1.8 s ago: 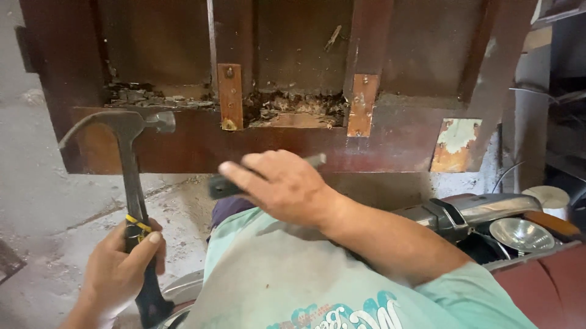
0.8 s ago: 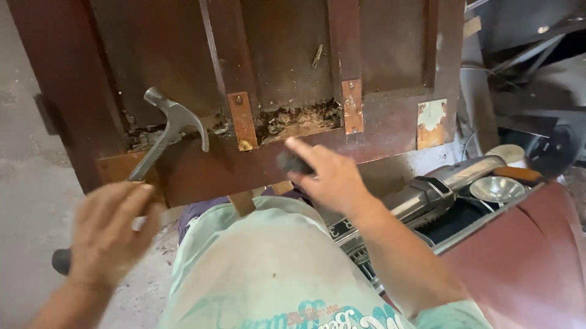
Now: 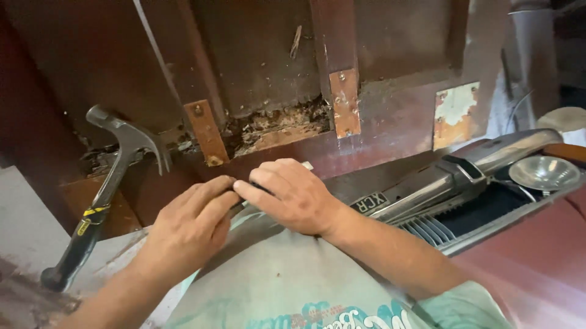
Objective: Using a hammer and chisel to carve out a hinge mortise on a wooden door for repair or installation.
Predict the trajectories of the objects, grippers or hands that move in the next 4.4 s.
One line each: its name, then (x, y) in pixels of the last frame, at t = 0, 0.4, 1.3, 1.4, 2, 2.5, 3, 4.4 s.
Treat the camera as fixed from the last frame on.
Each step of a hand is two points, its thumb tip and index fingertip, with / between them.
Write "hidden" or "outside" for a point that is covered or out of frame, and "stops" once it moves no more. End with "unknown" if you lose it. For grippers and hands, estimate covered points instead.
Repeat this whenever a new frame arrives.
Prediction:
chisel with black handle: (256, 187) (255, 158) (271, 144) (269, 143) (269, 144) (268, 143) (269, 146) (269, 149)
left hand: (226, 207)/(235, 192) (245, 186)/(242, 154) (259, 163)/(260, 145) (257, 163)/(257, 151) (257, 162)/(257, 148) (255, 161)/(259, 150) (258, 166)/(252, 160) (262, 165)/(253, 165)
right hand: (256, 187)/(238, 181) (256, 157)/(246, 157) (254, 148)/(253, 124) (256, 154)/(247, 126) (262, 155)/(254, 127) (261, 155)/(253, 127) (263, 157)/(250, 130) (254, 166)/(235, 138)

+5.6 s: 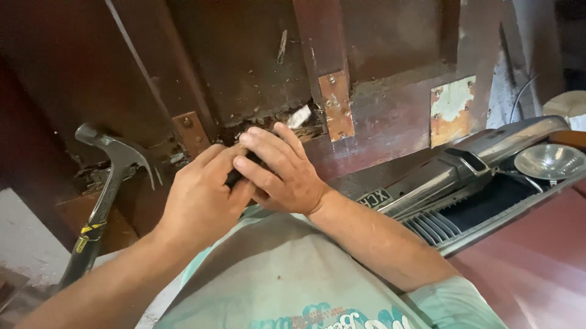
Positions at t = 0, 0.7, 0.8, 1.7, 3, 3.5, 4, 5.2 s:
chisel with black handle: (256, 154) (265, 161) (265, 160) (259, 153) (235, 171) (251, 168) (256, 168) (209, 181)
left hand: (247, 177)/(247, 163) (258, 175)/(257, 166) (259, 174)/(258, 165) (254, 165)/(258, 153) (223, 188)/(229, 166) (248, 179)/(253, 156) (252, 179)/(255, 157) (200, 200)/(198, 179)
right hand: (243, 173)/(231, 160) (251, 172)/(236, 155) (251, 171)/(238, 152) (245, 167)/(234, 151) (250, 194)/(233, 185) (251, 186)/(246, 168) (254, 186)/(251, 167) (246, 202)/(235, 196)

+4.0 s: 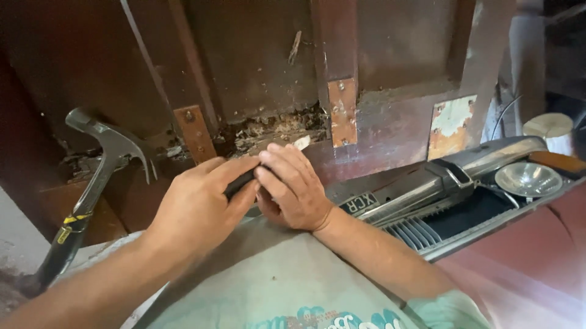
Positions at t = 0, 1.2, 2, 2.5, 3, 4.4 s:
chisel with black handle: (259, 171) (208, 180) (231, 178) (233, 172) (240, 163) (247, 159)
left hand: (254, 182)/(259, 160) (197, 199)/(196, 178) (210, 207)/(217, 179) (192, 194)/(228, 176) (222, 185)/(244, 166) (235, 177)/(237, 166)
right hand: (256, 189)/(255, 170) (246, 204)/(234, 198) (251, 197)/(239, 191) (251, 190)/(241, 188) (370, 130)/(375, 117) (221, 192)/(229, 150)

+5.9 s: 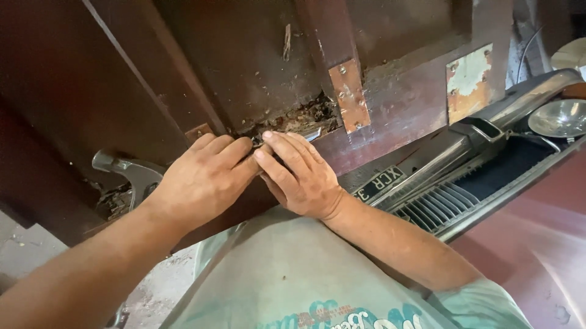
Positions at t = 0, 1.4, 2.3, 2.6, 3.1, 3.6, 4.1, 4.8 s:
chisel with black handle: (269, 154) (265, 154) (278, 157) (281, 151) (276, 152) (273, 150) (274, 149) (266, 160)
left hand: (252, 167)/(250, 163) (255, 168)/(246, 163) (269, 169)/(274, 151) (273, 159)/(277, 144) (267, 160)/(270, 147) (269, 161)/(275, 149) (266, 158)/(269, 145) (212, 206)/(184, 153)
right hand: (259, 172)/(253, 152) (256, 173)/(253, 150) (277, 174)/(261, 155) (279, 167)/(265, 146) (276, 164)/(260, 145) (268, 166)/(258, 146) (267, 166)/(261, 143) (262, 157)/(252, 146)

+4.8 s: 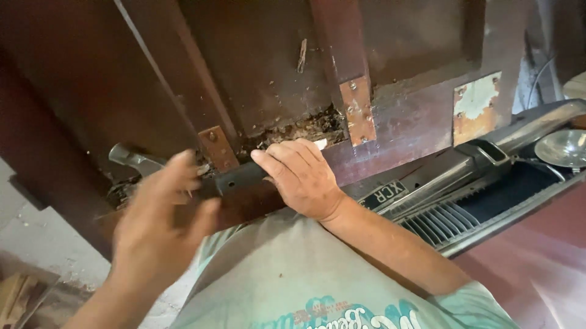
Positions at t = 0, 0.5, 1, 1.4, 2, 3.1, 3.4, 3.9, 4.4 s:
claw hammer with black and yellow grip: (139, 196) (136, 228) (162, 271) (187, 267) (182, 264) (182, 271) (180, 266) (185, 269) (188, 269)
chisel with black handle: (267, 166) (268, 169) (266, 170) (266, 169) (269, 170) (270, 172) (273, 167) (276, 171) (272, 184)
left hand: (212, 206)/(191, 153) (145, 245)/(124, 225) (175, 291)/(185, 285) (196, 285)/(199, 269) (196, 281)/(203, 270) (197, 287)/(202, 279) (197, 282)/(201, 277) (202, 284)/(200, 294) (206, 283)/(207, 288)
right hand: (265, 163)/(255, 152) (265, 166)/(256, 156) (263, 170)/(254, 158) (265, 169)/(254, 159) (271, 169)/(257, 162) (270, 172)/(259, 163) (274, 168)/(260, 161) (272, 173)/(268, 163) (269, 189)/(261, 173)

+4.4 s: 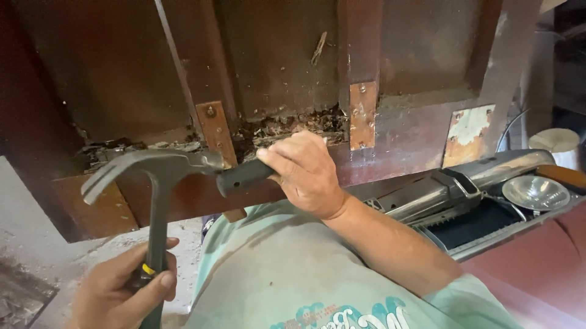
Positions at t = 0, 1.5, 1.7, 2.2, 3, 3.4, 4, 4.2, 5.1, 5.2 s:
claw hammer with black and yellow grip: (157, 249) (156, 254) (156, 254) (168, 253) (109, 255) (109, 249) (103, 245) (103, 247) (106, 255) (105, 255)
chisel with black handle: (271, 166) (279, 157) (280, 157) (285, 152) (278, 188) (284, 165) (280, 164) (271, 168) (266, 176) (267, 175)
left hand: (174, 268)/(173, 274) (177, 268)/(172, 279) (176, 270)/(169, 290) (180, 271)/(186, 253) (128, 267)/(133, 268) (119, 264)/(129, 251) (116, 260)/(123, 243) (117, 262)/(121, 248) (116, 271)/(123, 254) (116, 272)/(123, 254)
right hand: (266, 172)/(262, 152) (271, 162)/(271, 143) (274, 158)/(273, 146) (279, 156)/(279, 139) (285, 195)/(269, 170) (271, 175)/(277, 157) (284, 174)/(276, 148) (270, 185)/(269, 158) (271, 188)/(270, 166) (270, 187)/(271, 165)

